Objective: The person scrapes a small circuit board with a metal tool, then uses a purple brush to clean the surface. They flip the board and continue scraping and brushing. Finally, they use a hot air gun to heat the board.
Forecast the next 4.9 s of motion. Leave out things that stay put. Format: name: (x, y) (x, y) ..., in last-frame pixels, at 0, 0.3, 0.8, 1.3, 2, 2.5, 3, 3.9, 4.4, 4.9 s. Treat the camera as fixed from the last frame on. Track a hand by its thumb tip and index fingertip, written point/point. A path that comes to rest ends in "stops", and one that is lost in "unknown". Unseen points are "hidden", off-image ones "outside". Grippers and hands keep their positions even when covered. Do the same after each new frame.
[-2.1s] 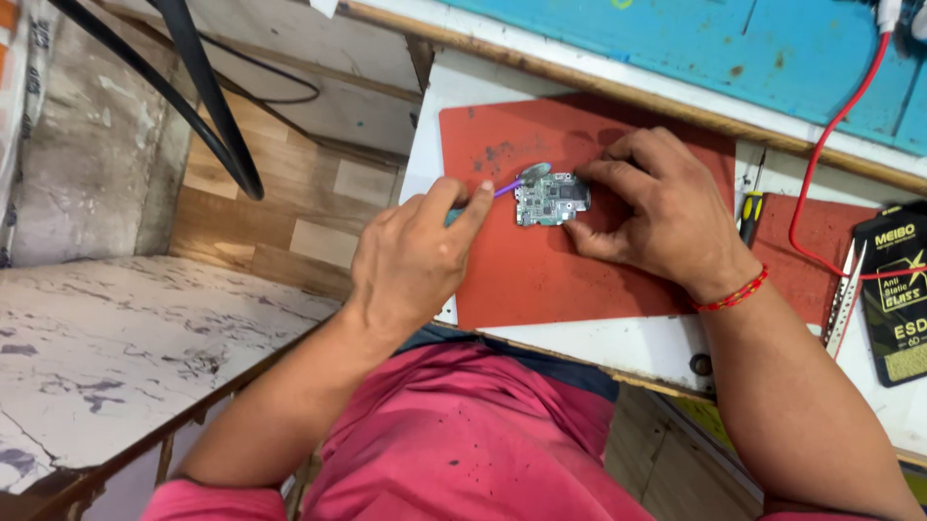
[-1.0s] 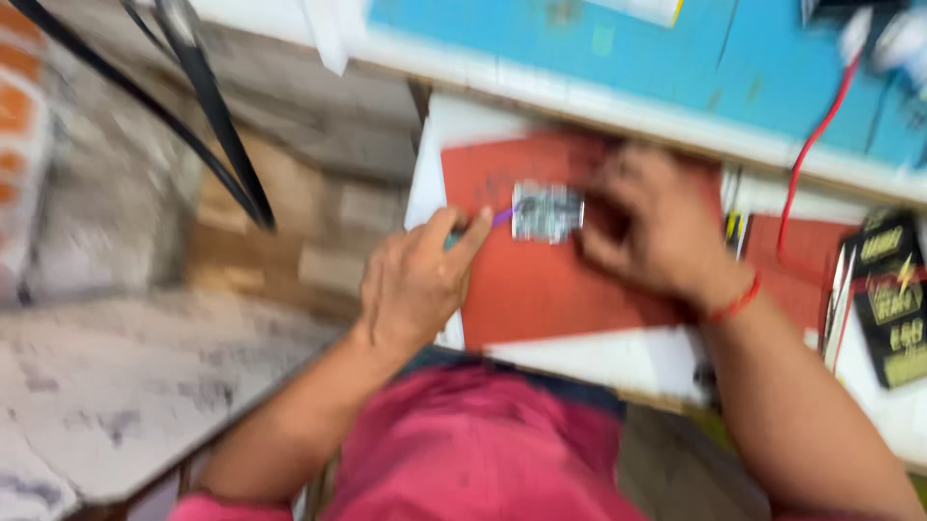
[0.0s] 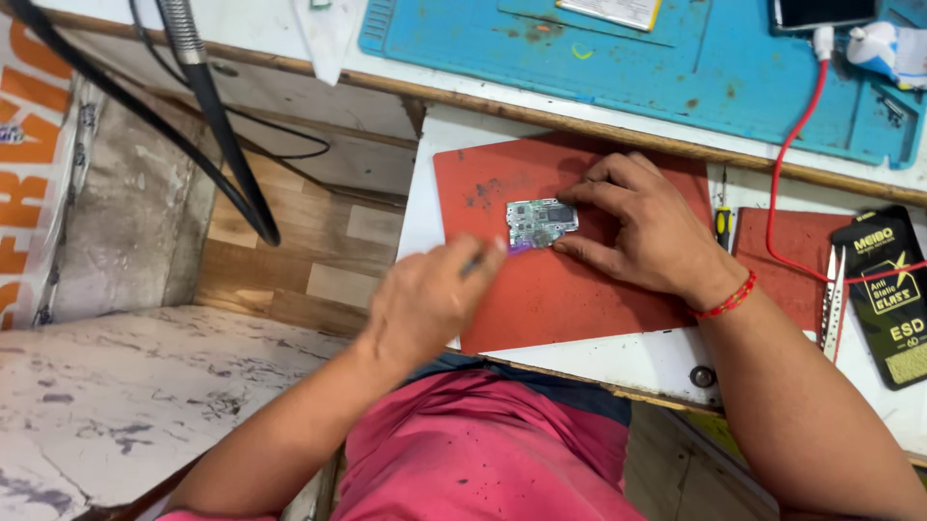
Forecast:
purple toothbrush: (501, 250) (492, 248) (483, 230) (481, 229) (485, 230) (489, 242) (499, 247) stops
right hand: (565, 248)/(563, 197) (568, 246)/(564, 199) (563, 248)/(564, 201) (564, 248)/(564, 202) (561, 245)/(566, 196) (567, 246)/(566, 199) (574, 236)/(565, 201) stops

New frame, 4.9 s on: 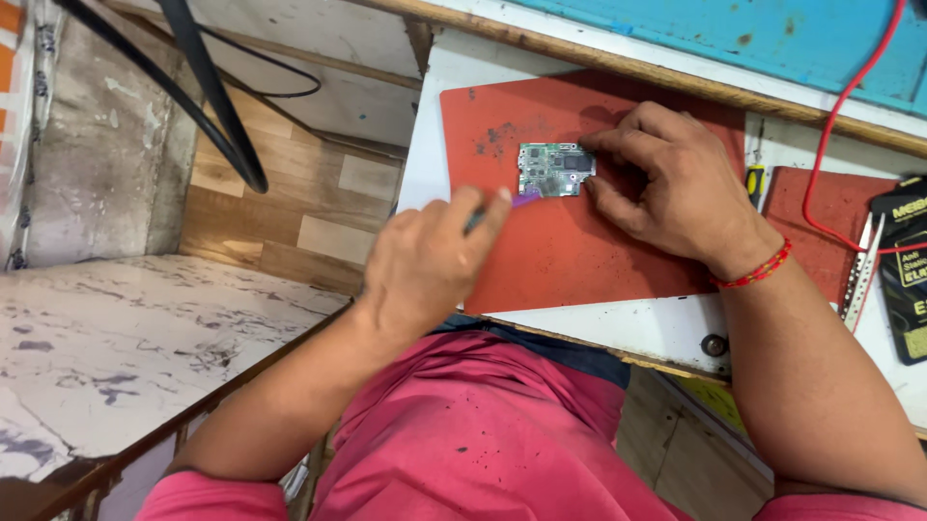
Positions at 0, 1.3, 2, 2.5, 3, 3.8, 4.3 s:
purple toothbrush: (511, 203) (519, 208) (513, 213) (519, 215) (501, 193) (495, 182) (503, 199)
right hand: (597, 180)/(590, 143) (594, 182)/(587, 141) (587, 199)/(585, 147) (595, 181)/(588, 146) (595, 181)/(589, 144) (597, 189)/(591, 149) (595, 189)/(589, 152)

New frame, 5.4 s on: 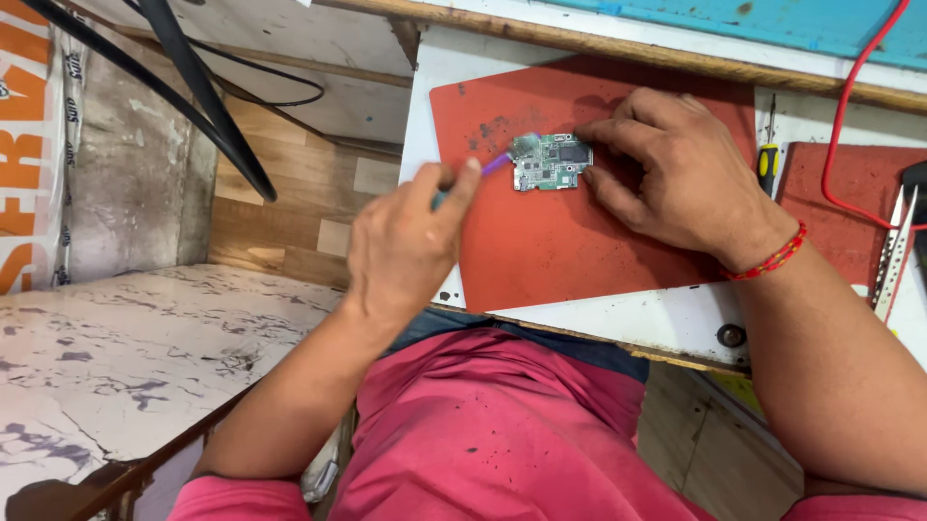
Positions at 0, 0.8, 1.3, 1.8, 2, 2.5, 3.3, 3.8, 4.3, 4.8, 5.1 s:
purple toothbrush: (482, 171) (504, 197) (505, 207) (519, 216) (484, 201) (498, 198) (536, 227) (538, 239) (561, 207) (565, 191) (560, 176)
small green circuit board: (550, 162) (545, 163) (542, 166) (544, 163) (533, 162) (533, 162) (535, 193) stops
left hand: (458, 211)/(484, 172) (466, 214)/(492, 176) (456, 225)/(486, 181) (471, 240)/(497, 200) (480, 228)/(490, 203) (483, 206)/(518, 200) (515, 225)/(486, 159) (521, 228)/(484, 171) (517, 226)/(475, 179) (509, 219)/(476, 183) (508, 225)/(477, 187)
right hand: (591, 176)/(581, 135) (591, 176)/(580, 139) (589, 176)/(577, 141) (589, 176)/(581, 140) (566, 197)/(571, 154) (523, 229)/(498, 213) (574, 294)/(542, 227) (574, 301)/(547, 226) (604, 282)/(567, 221) (592, 258)/(565, 198) (589, 256)/(559, 194)

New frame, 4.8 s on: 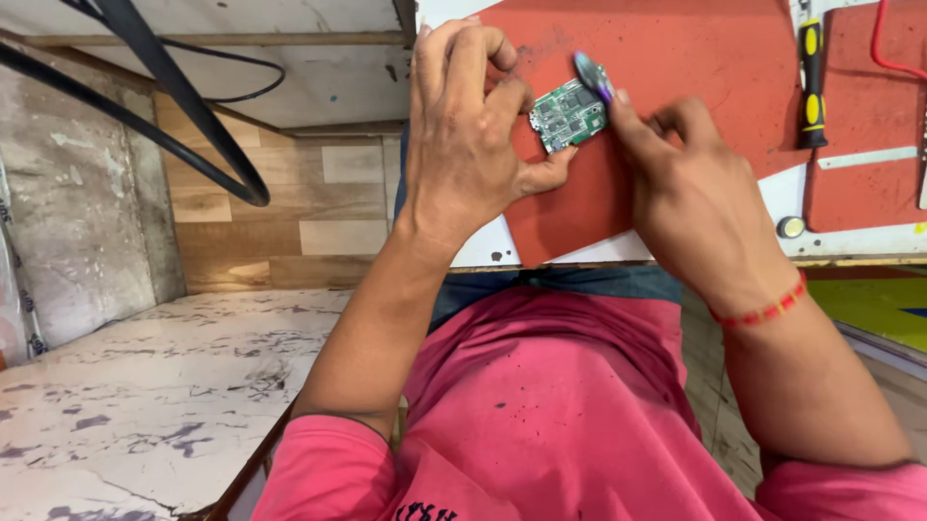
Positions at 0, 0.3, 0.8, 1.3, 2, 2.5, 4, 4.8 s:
purple toothbrush: (610, 100) (604, 85) (616, 94) (596, 121) (591, 128) (573, 147) (576, 157) (628, 114)
small green circuit board: (569, 114) (570, 107) (583, 97) (574, 104) (575, 109) (579, 110) (581, 120) (609, 107)
left hand: (552, 147)/(515, 114) (551, 154)/(517, 118) (560, 136)/(521, 92) (557, 144)/(519, 109) (557, 156)/(520, 112) (555, 155)/(513, 106) (556, 168)/(526, 127) (664, 253)/(617, 150)
right hand: (650, 163)/(611, 107) (648, 161)/(606, 104) (664, 157)/(624, 99) (658, 180)/(607, 129) (646, 193)/(598, 137) (632, 196)/(585, 144) (635, 210)/(592, 155) (663, 184)/(638, 119)

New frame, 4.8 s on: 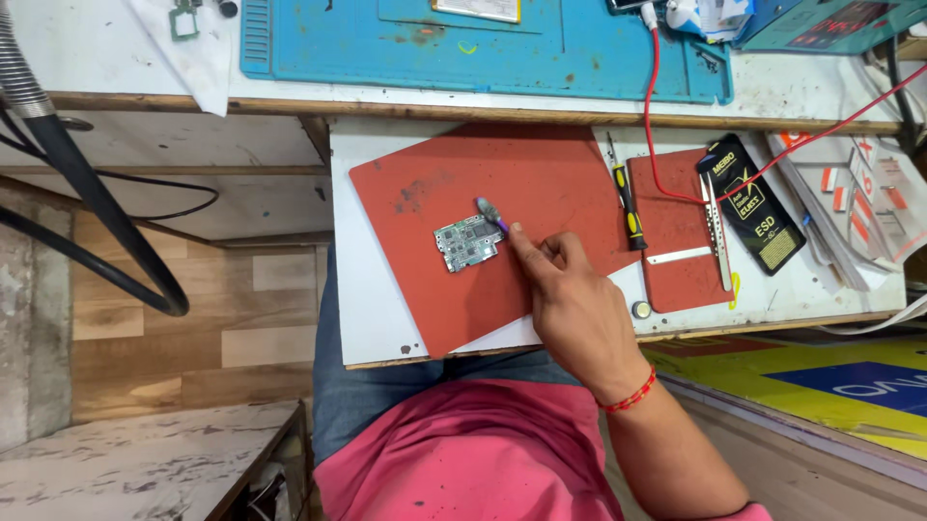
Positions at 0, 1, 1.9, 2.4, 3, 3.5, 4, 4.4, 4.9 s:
purple toothbrush: (505, 229) (485, 251) (509, 230) (497, 242) (482, 249) (494, 238) (502, 227) (480, 253) (499, 222)
left hand: (516, 342)/(478, 270) (465, 272)/(429, 228) (460, 273)/(427, 222) (459, 274)/(423, 234) (457, 280)/(420, 232) (455, 280)/(421, 237) (459, 281)/(422, 240) (457, 278)/(421, 239) (460, 268)/(428, 237)
right hand: (537, 281)/(513, 233) (532, 297)/(496, 250) (548, 281)/(515, 228) (540, 301)/(503, 248) (535, 302)/(494, 247) (534, 292)/(500, 237) (533, 281)/(510, 229) (534, 307)/(491, 253) (538, 274)/(505, 228)

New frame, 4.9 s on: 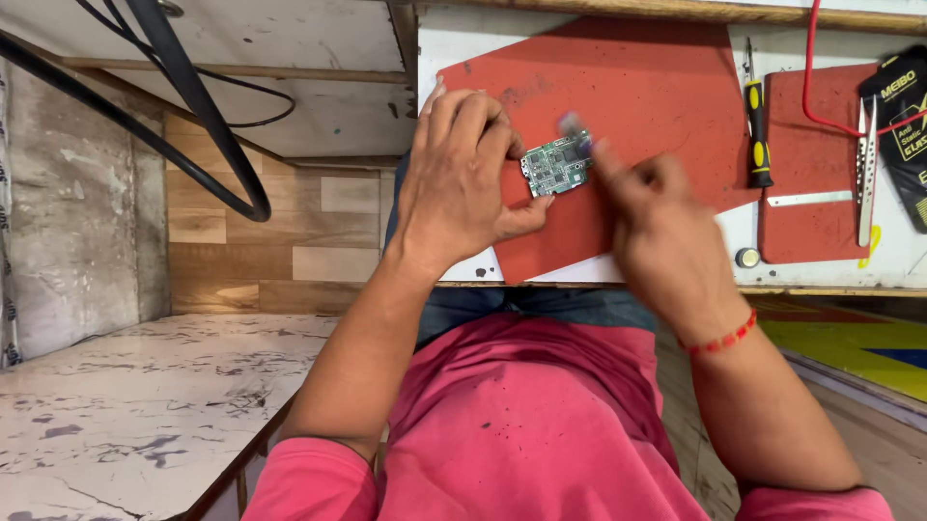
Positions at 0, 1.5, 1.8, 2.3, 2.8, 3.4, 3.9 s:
purple toothbrush: (589, 148) (594, 167) (630, 132) (589, 193) (575, 174) (569, 165) (549, 186)
right hand: (629, 212)/(597, 155) (705, 180)/(626, 162) (678, 140)/(609, 117) (673, 203)/(600, 179) (641, 227)/(589, 180) (619, 221)/(577, 168) (609, 242)/(557, 184)

